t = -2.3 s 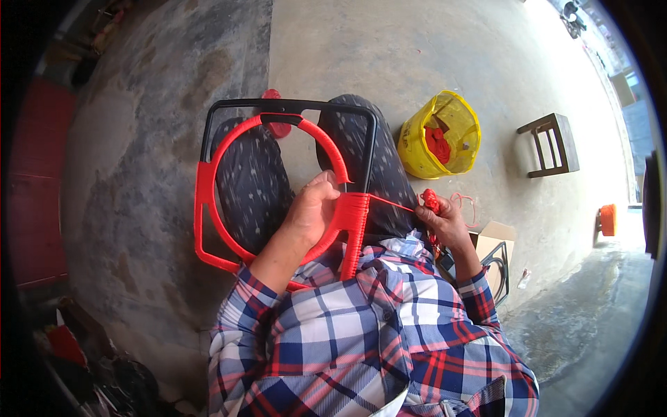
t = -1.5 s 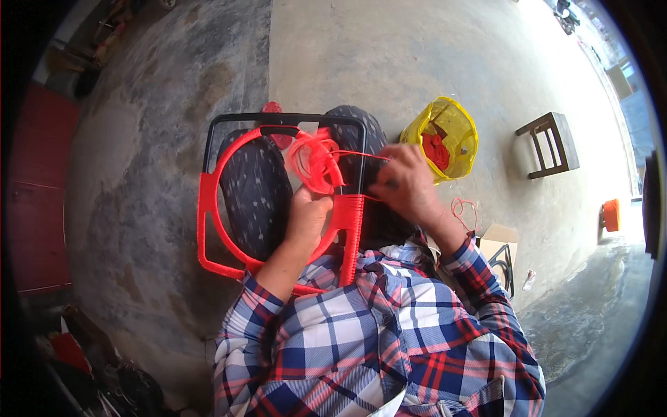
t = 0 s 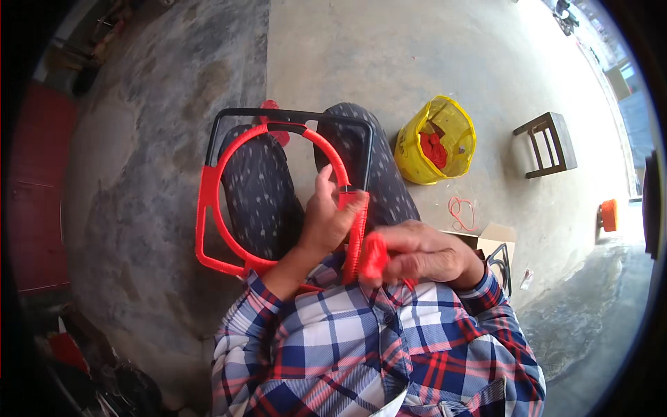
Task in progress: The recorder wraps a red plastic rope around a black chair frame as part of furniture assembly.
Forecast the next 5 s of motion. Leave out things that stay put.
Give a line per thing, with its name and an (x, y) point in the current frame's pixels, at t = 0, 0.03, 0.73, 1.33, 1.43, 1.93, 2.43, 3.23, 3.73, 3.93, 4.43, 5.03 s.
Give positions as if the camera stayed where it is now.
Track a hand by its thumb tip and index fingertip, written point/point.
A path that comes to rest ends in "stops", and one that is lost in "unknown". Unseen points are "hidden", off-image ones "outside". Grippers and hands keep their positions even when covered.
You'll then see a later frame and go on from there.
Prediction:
bundle of red plastic rope: (374, 257) (379, 265) (355, 175) (467, 169) (412, 183) (403, 201) (483, 196) (326, 164) (429, 192) (525, 205) (440, 178) (393, 203)
left hand: (351, 189)/(341, 173) (349, 186)/(339, 172) (331, 186)/(338, 180) (331, 183)/(346, 176) (336, 190)/(352, 179) (333, 195)/(350, 181) (335, 184)/(347, 193) (335, 198)/(336, 181) (338, 198)/(343, 181) (335, 194)/(341, 178) (344, 197)/(346, 190) (318, 174)/(333, 175)
right hand: (398, 246)/(383, 238) (402, 254)/(387, 245) (362, 190)/(357, 166) (468, 149)/(461, 151) (409, 179)/(406, 180) (393, 213)/(398, 213) (499, 187)/(491, 186) (375, 196)/(378, 176) (467, 189)/(463, 184) (535, 176)/(526, 169) (427, 176)/(429, 171) (403, 215)/(396, 204)

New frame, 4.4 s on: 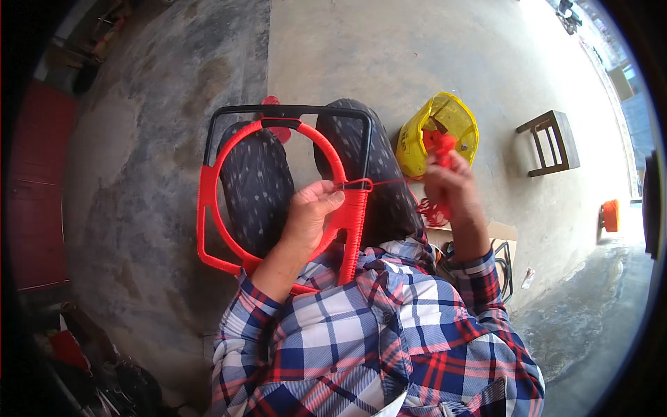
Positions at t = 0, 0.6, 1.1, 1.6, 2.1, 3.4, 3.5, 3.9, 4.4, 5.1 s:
bundle of red plastic rope: (441, 172) (393, 198) (363, 181) (507, 174) (418, 165) (308, 161) (311, 182) (411, 187) (388, 185) (536, 189)
left hand: (342, 192)/(344, 185) (315, 169)/(331, 170) (321, 179)/(328, 176) (312, 167)/(329, 171) (335, 189)/(351, 177) (331, 192)/(330, 177) (340, 195)/(341, 180) (336, 190)/(342, 174) (341, 193)/(342, 185) (319, 176)/(332, 175)
right hand: (427, 171)/(429, 165) (403, 211)/(396, 199) (375, 178)/(375, 152) (523, 141)/(510, 143) (402, 172)/(402, 175) (376, 185)/(378, 165) (368, 197)/(370, 179) (456, 192)/(449, 182) (386, 183)/(386, 177) (554, 165)/(546, 156)

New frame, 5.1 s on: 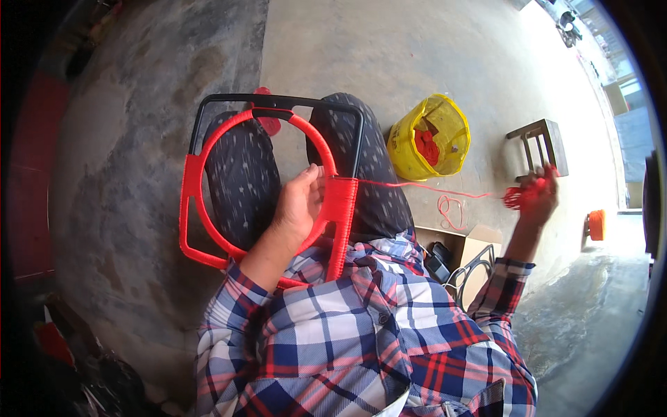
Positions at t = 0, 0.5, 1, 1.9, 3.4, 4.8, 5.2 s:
bundle of red plastic rope: (527, 194) (384, 216) (379, 153) (434, 163) (381, 176) (382, 187) (380, 187)
left hand: (313, 168)/(327, 168) (331, 183)/(339, 178) (311, 165)/(318, 166) (316, 179)/(333, 171) (329, 188)/(341, 183) stops
right hand: (546, 172)/(539, 163) (363, 199)/(362, 157) (385, 164)/(384, 151) (420, 166)/(424, 175) (368, 183)/(369, 198) (371, 204)/(373, 203) (369, 204)/(371, 204)

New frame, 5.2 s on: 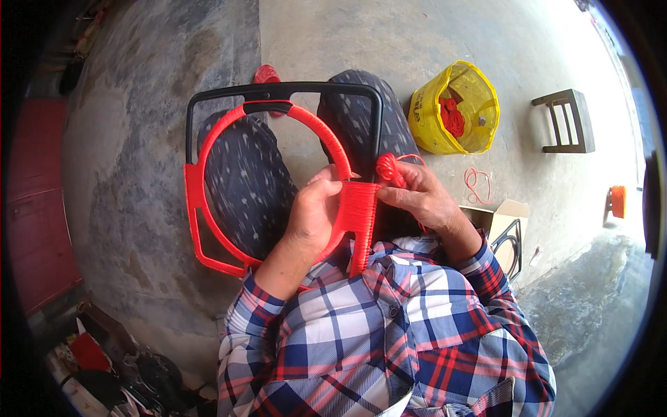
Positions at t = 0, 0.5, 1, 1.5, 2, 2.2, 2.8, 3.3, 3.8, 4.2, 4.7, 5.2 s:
bundle of red plastic rope: (391, 172) (388, 174) (435, 168) (318, 158) (322, 143) (326, 157) (499, 169) (438, 170) (452, 178) (571, 169) (403, 205) (371, 151)
left hand: (334, 183)/(351, 169) (334, 183)/(350, 171) (331, 177)/(350, 164) (320, 161)/(320, 144) (341, 181)/(346, 159) (341, 180)/(347, 156) (327, 161)/(340, 156) (330, 160)/(338, 160) (352, 175)/(352, 163) (325, 155)/(344, 153) (346, 181)/(356, 166) (318, 164)/(328, 171)
right hand: (380, 192)/(383, 191) (378, 193)/(378, 191) (428, 145)/(417, 145) (358, 166)/(343, 144) (375, 183)/(376, 163) (379, 184)/(382, 169) (493, 141)/(490, 129) (426, 168)/(432, 153) (446, 180)/(447, 163) (592, 155)/(587, 153) (379, 189)/(369, 147) (359, 168)/(357, 150)

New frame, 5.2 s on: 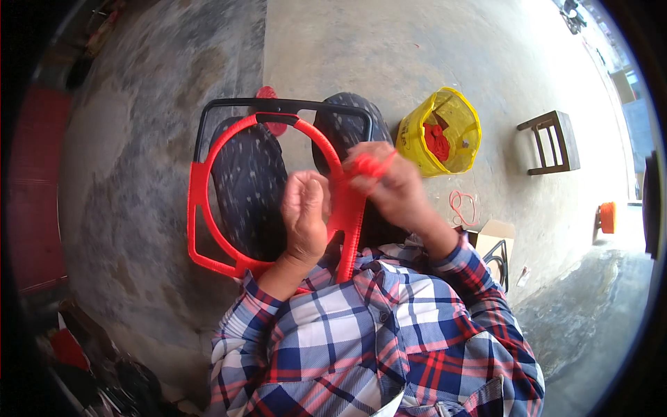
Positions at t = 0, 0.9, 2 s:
bundle of red plastic rope: (365, 169) (406, 182) (413, 196)
left hand: (317, 180)/(325, 186) (319, 180)/(339, 175) (330, 191)/(342, 184)
right hand: (353, 183)/(353, 167) (388, 186)/(393, 188) (397, 200)/(405, 204)

